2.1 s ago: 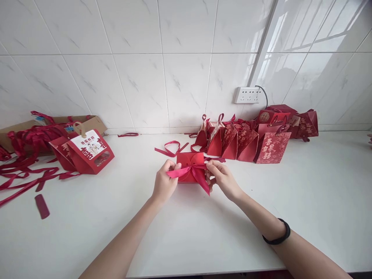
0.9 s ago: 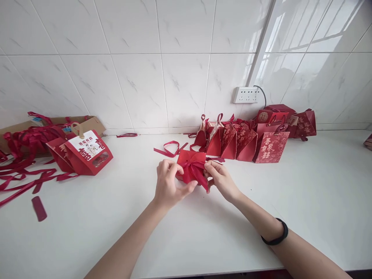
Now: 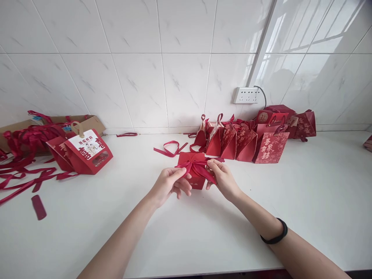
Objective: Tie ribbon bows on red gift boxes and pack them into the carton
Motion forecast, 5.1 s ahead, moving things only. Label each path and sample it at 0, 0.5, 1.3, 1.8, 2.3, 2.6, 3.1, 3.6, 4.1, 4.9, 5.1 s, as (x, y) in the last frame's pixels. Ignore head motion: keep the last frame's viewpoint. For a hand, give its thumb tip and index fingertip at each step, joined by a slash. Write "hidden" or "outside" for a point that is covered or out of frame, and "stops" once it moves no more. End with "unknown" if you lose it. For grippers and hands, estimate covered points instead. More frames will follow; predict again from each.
red gift box with ribbon bow and round gold emblem: (192, 170) (193, 171) (195, 170) (196, 169) (195, 169) (195, 169) (192, 171) (191, 170) (188, 169) (197, 169) (196, 181)
left hand: (190, 170)/(191, 182) (197, 179)/(196, 191) (197, 186)/(201, 191) (198, 183)/(200, 191) (186, 204)/(187, 205) (174, 163)/(175, 173) (179, 163)/(174, 174) (176, 164)/(173, 175) (185, 169)/(175, 160) (188, 175)/(181, 155) (184, 169)/(184, 163)
right hand: (206, 160)/(207, 170) (206, 162)/(210, 173) (206, 176)/(215, 183) (208, 180)/(213, 187) (210, 180)/(216, 187) (210, 181)/(217, 187) (208, 178)/(216, 184) (207, 168)/(213, 178) (198, 173)/(207, 177) (203, 187)/(203, 153) (208, 183)/(197, 164)

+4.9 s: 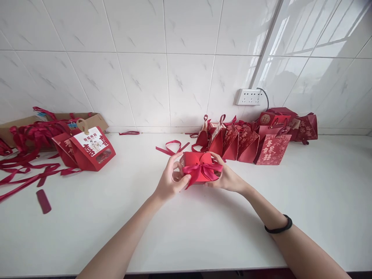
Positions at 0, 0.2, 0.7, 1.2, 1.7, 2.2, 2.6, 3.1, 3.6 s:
red gift box with ribbon bow and round gold emblem: (199, 168) (198, 180) (193, 191) (192, 194) (192, 193) (192, 192) (191, 192) (193, 181) (194, 174)
left hand: (191, 173)/(184, 154) (187, 168)/(187, 162) (190, 170)/(190, 171) (198, 184)/(193, 185) (199, 186)/(198, 183) (194, 172)/(189, 173) (190, 166)/(187, 168) (186, 165)/(185, 161) (184, 166)/(188, 169)
right hand: (205, 186)/(205, 153) (210, 182)/(199, 163) (212, 188)/(195, 172) (211, 195)/(195, 169) (210, 195)/(194, 167) (209, 196)/(193, 168) (209, 198)/(192, 169) (202, 192)/(197, 160) (200, 189)/(202, 155)

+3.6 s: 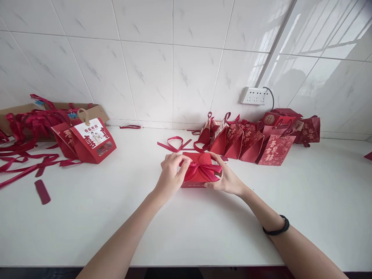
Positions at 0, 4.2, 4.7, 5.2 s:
red gift box with ribbon bow and round gold emblem: (198, 170) outside hidden hidden
right hand: (203, 186)/(206, 152) outside unknown

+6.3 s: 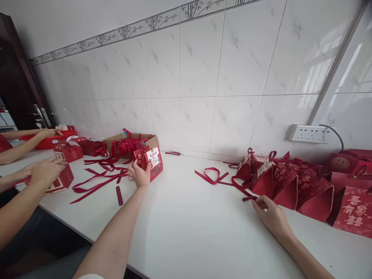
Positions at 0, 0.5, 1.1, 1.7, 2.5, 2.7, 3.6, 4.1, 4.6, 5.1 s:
red window gift box with white card and gold loop: (152, 163) (197, 166) (257, 223) (259, 227) (258, 227) (258, 229) stops
left hand: (150, 164)/(140, 161) (190, 163)/(188, 162) (241, 206)/(240, 202) (258, 195)/(254, 199) (258, 198)/(257, 202) (259, 197)/(256, 203) (257, 196)/(253, 203) (258, 196)/(254, 202) (258, 197)/(254, 203) (251, 207)/(254, 205)
right hand: (252, 202)/(258, 207) (253, 197)/(256, 203) (259, 200)/(257, 196) (256, 205)/(254, 205) (257, 205)/(254, 204) (257, 204)/(254, 206) (257, 204)/(253, 206) (258, 204)/(254, 206) (257, 203)/(255, 208) (258, 204)/(258, 212)

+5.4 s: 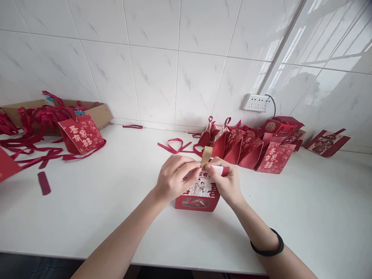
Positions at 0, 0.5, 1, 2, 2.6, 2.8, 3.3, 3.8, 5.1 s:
red window gift box with white card and gold loop: (199, 189) (199, 189) (199, 188) (198, 187) (198, 175) (211, 159) stops
red gift box with ribbon bow and cream side label: (6, 164) (6, 164) (6, 164) (140, 143) (140, 140) (162, 134) (205, 158) (211, 162) (182, 182)
left hand: (197, 168)/(202, 166) (198, 168)/(201, 167) (198, 166)/(201, 167) (157, 144)/(139, 135) (154, 147)/(126, 137) (170, 150)/(142, 133) (207, 180)/(176, 145) (190, 181)/(189, 150) (182, 181)/(173, 159)
right hand: (206, 165)/(205, 172) (205, 165)/(205, 172) (206, 164)/(205, 172) (204, 164)/(203, 170) (206, 161)/(211, 157) (216, 154)/(222, 153) (242, 162)/(241, 153) (229, 156)/(215, 145) (195, 170)/(198, 175)

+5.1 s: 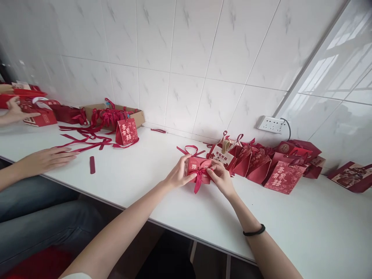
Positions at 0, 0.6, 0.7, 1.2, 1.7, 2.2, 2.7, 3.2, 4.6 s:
red gift box with ribbon bow and cream side label: (199, 170) (200, 165) (200, 165) (201, 166) (197, 167) (191, 195) (183, 184) (165, 172) (180, 192)
left hand: (195, 175)/(191, 158) (193, 158)/(189, 162) (192, 157)/(190, 161) (192, 159)/(190, 162) (185, 162)/(186, 161) (181, 216)/(182, 172) (175, 206)/(167, 168) (150, 169)/(168, 175) (174, 204)/(168, 171)
right hand: (207, 168)/(209, 174) (209, 167)/(210, 173) (210, 167)/(211, 173) (211, 166)/(212, 174) (197, 179)/(207, 167) (195, 205)/(202, 195) (197, 214)/(198, 211) (209, 204)/(207, 210) (196, 199)/(196, 204)

